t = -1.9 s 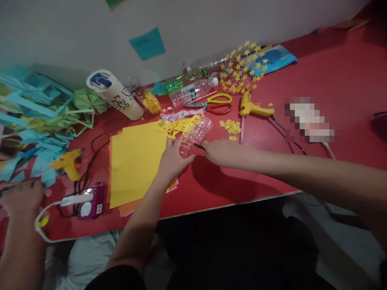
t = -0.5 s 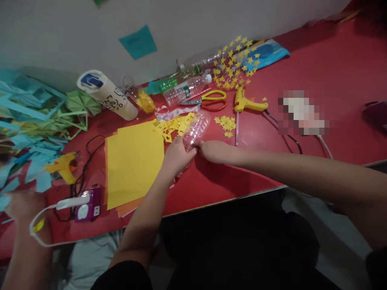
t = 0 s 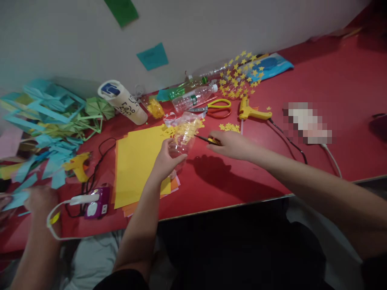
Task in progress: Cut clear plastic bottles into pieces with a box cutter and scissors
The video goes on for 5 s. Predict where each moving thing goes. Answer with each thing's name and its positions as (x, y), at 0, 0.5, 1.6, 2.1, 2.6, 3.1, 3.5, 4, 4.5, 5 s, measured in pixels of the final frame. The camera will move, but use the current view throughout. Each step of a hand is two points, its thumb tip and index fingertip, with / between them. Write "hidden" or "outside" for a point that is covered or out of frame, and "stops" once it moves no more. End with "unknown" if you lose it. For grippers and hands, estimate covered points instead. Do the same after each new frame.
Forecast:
clear plastic bottle body: (184, 136) (201, 123) (185, 121) (183, 124) (181, 123) (183, 121) (177, 119) (180, 121) (195, 127) (197, 129)
yellow and black box cutter: (212, 141) hidden (231, 100) (230, 97) (227, 99) (222, 101) stops
scissors with yellow and red handles: (211, 108) (211, 108) (211, 108) (211, 108) (214, 103) (219, 122) (219, 145) (218, 140) (219, 147) (217, 147)
left hand: (186, 154)/(175, 140) (201, 144)/(188, 127) (185, 134)/(180, 131) (176, 135)/(184, 128) (178, 134)/(178, 128) (181, 134)/(173, 127) (177, 133)/(168, 122) (177, 134)/(172, 123) (183, 139)/(186, 129) (182, 141)/(187, 132)

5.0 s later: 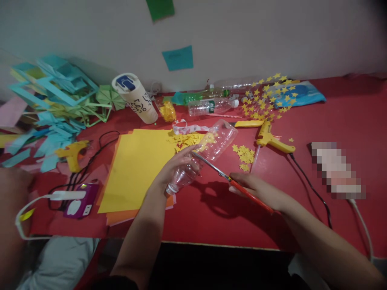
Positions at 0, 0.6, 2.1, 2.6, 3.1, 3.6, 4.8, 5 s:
clear plastic bottle body: (209, 147) (210, 147) (205, 138) (208, 141) (210, 141) (209, 147) (208, 154) (215, 153)
clear plastic bottle top with neck: hidden hidden hidden hidden hidden hidden (188, 187) (162, 191)
scissors with yellow and red handles: (232, 180) (230, 180) (230, 182) (230, 174) (227, 172) (225, 174) (240, 186) (256, 166)
left hand: (190, 158)/(197, 146) (188, 159)/(198, 147) (191, 164)/(191, 141) (195, 161)/(193, 141) (198, 162)/(195, 146) (197, 163)/(198, 149) (190, 190)/(194, 163) (197, 168)/(197, 146)
right hand: (223, 187)/(234, 192) (228, 190)/(234, 195) (225, 189)/(236, 188) (225, 181)/(235, 179) (224, 180)/(230, 174) (224, 180)/(229, 178) (258, 191)/(254, 189) (265, 173)/(264, 172)

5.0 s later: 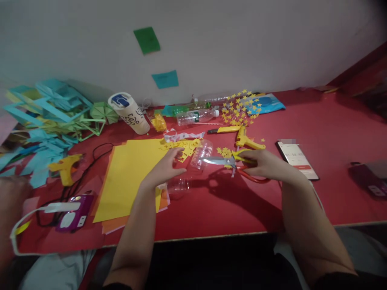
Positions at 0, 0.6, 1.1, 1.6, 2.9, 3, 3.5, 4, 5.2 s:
clear plastic bottle body: (201, 155) (169, 145) (173, 147) (141, 127) (174, 144) (174, 143) (174, 139) (183, 137) (178, 133)
scissors with yellow and red handles: (234, 163) (218, 170) (199, 178) stops
bunch of yellow paper scraps: (183, 147) (183, 147) (183, 147) (183, 147) (185, 130) (182, 137) (184, 136) (190, 135) (184, 130)
white patterned strip: (184, 135) (184, 135) (184, 135) (177, 136) (185, 120) (181, 128) hidden hidden (185, 120)
left hand: (187, 169)/(186, 151) (154, 146)/(161, 140) (160, 142)/(166, 140) (143, 122)/(143, 126) (183, 144)/(180, 140) (182, 145)/(179, 140) (183, 144)/(179, 133) (187, 143)/(184, 128) (183, 138)/(179, 128)
right hand: (241, 168)/(242, 167) (225, 174)/(222, 174) (181, 158)/(183, 138) (171, 141)/(170, 126) (182, 125)/(180, 129) (179, 131)/(182, 134) (182, 134)/(182, 137) (188, 136)/(193, 140) (192, 121)/(192, 118)

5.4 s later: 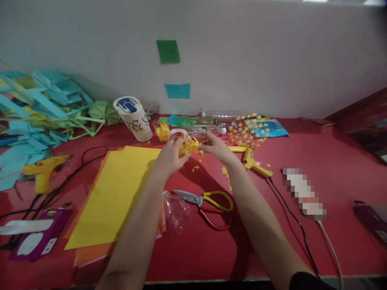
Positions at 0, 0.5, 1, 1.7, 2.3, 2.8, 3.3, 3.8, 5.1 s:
clear plastic bottle body: (186, 147) (190, 150) (187, 152) (188, 149) (179, 144) (173, 144) (169, 143) (185, 157) (144, 137)
bunch of yellow paper scraps: (190, 147) (191, 151) (187, 154) (188, 149) (182, 141) (173, 144) (169, 142) (186, 157) (144, 139)
white patterned strip: (180, 132) (193, 128) (187, 142) hidden hidden hidden hidden hidden hidden
left hand: (189, 153)/(187, 142) (194, 156)/(194, 141) (189, 156)/(191, 149) (190, 154)/(190, 148) (181, 151)/(178, 147) (178, 149)/(174, 145) (174, 146)/(170, 142) (188, 163)/(189, 157) (152, 145)/(138, 132)
right hand: (199, 146)/(196, 135) (197, 148)/(188, 152) (198, 152)/(189, 150) (205, 144)/(195, 142) (206, 146)/(196, 143) (194, 170)/(197, 168) (197, 167)/(194, 170) (194, 150)/(192, 154) (161, 137)/(164, 117)

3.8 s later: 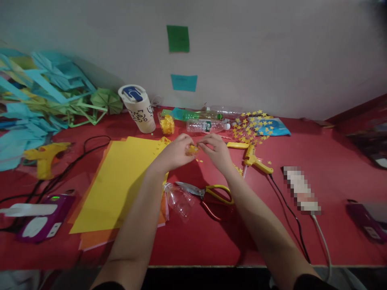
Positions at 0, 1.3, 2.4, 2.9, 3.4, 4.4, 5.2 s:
clear plastic bottle body: (191, 149) (148, 128) (161, 125) (166, 110) stops
clear plastic bottle top with neck: (178, 200) (178, 200) (178, 200) (178, 200) (178, 200) (205, 172) (211, 181)
scissors with yellow and red handles: (204, 193) (204, 193) (204, 193) (204, 193) (206, 192) (239, 166) (244, 175)
bunch of yellow paper scraps: (192, 149) (148, 130) (162, 129) (166, 113) stops
white patterned strip: hidden hidden (160, 118) (167, 106) stops
clear plastic cup of yellow scraps: (167, 123) (166, 119) (174, 105) stops
left hand: (193, 155)/(194, 149) (155, 136)/(142, 122) (163, 134)/(139, 114) (162, 132)/(147, 116) (176, 137)/(175, 127) (208, 172)/(204, 161) (218, 192)/(210, 168)
right hand: (200, 143)/(197, 147) (165, 129)/(169, 108) (159, 134)/(161, 117) (160, 123)/(172, 111) (215, 186)/(213, 187) (233, 183)/(235, 185) (228, 185)/(235, 185)

